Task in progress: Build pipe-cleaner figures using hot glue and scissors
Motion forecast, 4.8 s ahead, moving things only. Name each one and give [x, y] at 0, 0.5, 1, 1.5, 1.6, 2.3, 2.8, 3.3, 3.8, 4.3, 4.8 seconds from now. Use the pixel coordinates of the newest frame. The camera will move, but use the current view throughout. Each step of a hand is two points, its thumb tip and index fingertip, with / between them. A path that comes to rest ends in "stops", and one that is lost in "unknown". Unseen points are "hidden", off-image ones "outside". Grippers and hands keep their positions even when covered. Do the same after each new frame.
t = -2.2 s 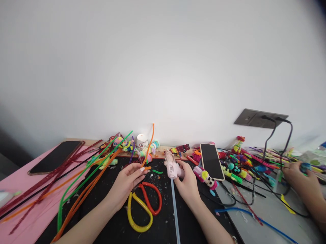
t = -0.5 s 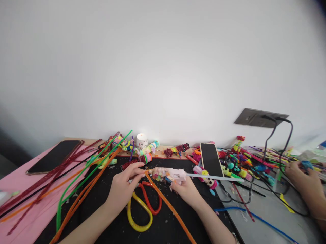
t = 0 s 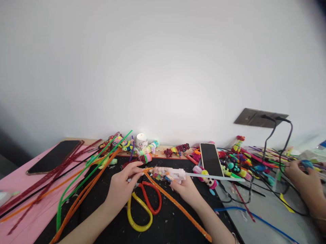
pale pink hot glue gun: [171, 174] [171, 173] [171, 172] [174, 164] [171, 167] stops
folded orange pipe cleaner: [176, 203] [174, 201] [175, 197] [175, 186] [176, 189] [195, 202] [193, 195] [191, 196] [190, 195] [191, 197] [190, 188]
left hand: [141, 171]/[143, 165] [141, 171]/[142, 164] [140, 170]/[141, 164] [139, 167]/[136, 161] [139, 169]/[137, 163] [151, 184]/[153, 178] [155, 184]/[154, 177] [154, 179]/[153, 174] [153, 179]/[152, 172] [154, 180]/[153, 174] [155, 184]/[154, 176]
right hand: [168, 180]/[165, 175] [169, 179]/[164, 171] [170, 179]/[165, 173] [179, 171]/[177, 159] [179, 175]/[176, 160] [168, 181]/[164, 189] [169, 182]/[165, 186] [167, 181]/[160, 182] [165, 182]/[161, 182] [164, 183]/[161, 184] [166, 181]/[165, 182]

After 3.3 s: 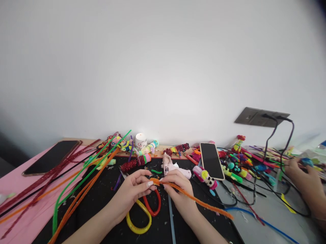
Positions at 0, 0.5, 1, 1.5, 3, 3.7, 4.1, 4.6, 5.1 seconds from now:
folded orange pipe cleaner: [192, 197] [190, 197] [191, 199] [190, 189] [187, 183] stops
left hand: [153, 180]/[152, 174] [152, 180]/[152, 173] [153, 181]/[152, 175] [154, 185]/[154, 177] [150, 184]/[152, 184] [147, 187]/[152, 188] [148, 186]/[154, 187] [147, 184]/[153, 187] [152, 184]/[154, 187]
right hand: [166, 182]/[159, 183] [164, 184]/[160, 183] [164, 185]/[160, 185] [166, 182]/[164, 183] [163, 182]/[163, 181] [163, 182]/[164, 182] [163, 182]/[164, 183] [163, 183]/[164, 184] [164, 183]/[163, 177]

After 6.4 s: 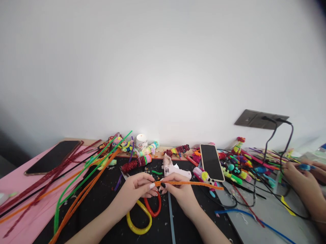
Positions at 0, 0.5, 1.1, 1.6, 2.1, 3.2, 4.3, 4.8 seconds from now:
left hand: [155, 184]/[155, 182] [155, 185]/[155, 186] [155, 188]/[155, 188] [156, 190]/[157, 191] [155, 189]/[156, 190] [156, 189]/[156, 192] [155, 190]/[155, 196] [154, 188]/[155, 187]
right hand: [163, 184]/[163, 182] [163, 185]/[163, 184] [162, 188]/[162, 182] [160, 190]/[161, 188] [161, 189]/[162, 190] [159, 189]/[161, 190] [158, 190]/[161, 191] [159, 187]/[161, 185]

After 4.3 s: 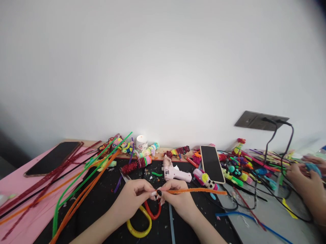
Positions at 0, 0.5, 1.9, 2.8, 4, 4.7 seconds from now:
folded orange pipe cleaner: [191, 190] [190, 190] [189, 191] [190, 190] [193, 201] [192, 201]
left hand: [155, 192]/[155, 198] [154, 190]/[155, 189] [157, 190]/[152, 189] [157, 189]/[154, 186] [153, 193]/[153, 195] [153, 192]/[155, 193]

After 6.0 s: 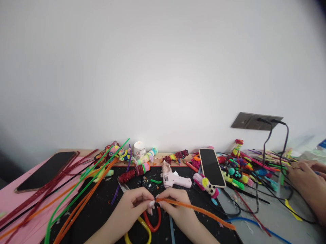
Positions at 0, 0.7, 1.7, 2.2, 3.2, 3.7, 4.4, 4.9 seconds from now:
folded orange pipe cleaner: [194, 208] [192, 201] stops
left hand: [153, 201]/[154, 205] [155, 204]/[157, 201] [152, 197]/[153, 203] [151, 197]/[153, 202] [151, 196]/[152, 201] [151, 195]/[152, 202] [152, 197]/[152, 195] [151, 195]/[153, 200]
right hand: [159, 202]/[156, 202] [161, 198]/[160, 202] [158, 200]/[158, 198] [158, 197]/[160, 198] stops

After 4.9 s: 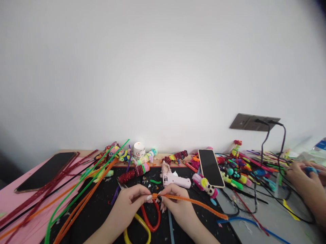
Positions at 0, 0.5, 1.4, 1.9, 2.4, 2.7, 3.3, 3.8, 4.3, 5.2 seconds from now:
folded orange pipe cleaner: [190, 200] [190, 200] [190, 201] [189, 200] [189, 201] [189, 201] [189, 200] [189, 200] [189, 199] [178, 187]
left hand: [151, 195]/[152, 199] [150, 196]/[152, 201] [150, 195]/[152, 201] [150, 195]/[151, 202] [149, 196]/[152, 202] [149, 195]/[152, 202] [149, 196]/[152, 202] [150, 196]/[152, 202] [150, 196]/[152, 202] [154, 202]/[149, 201]

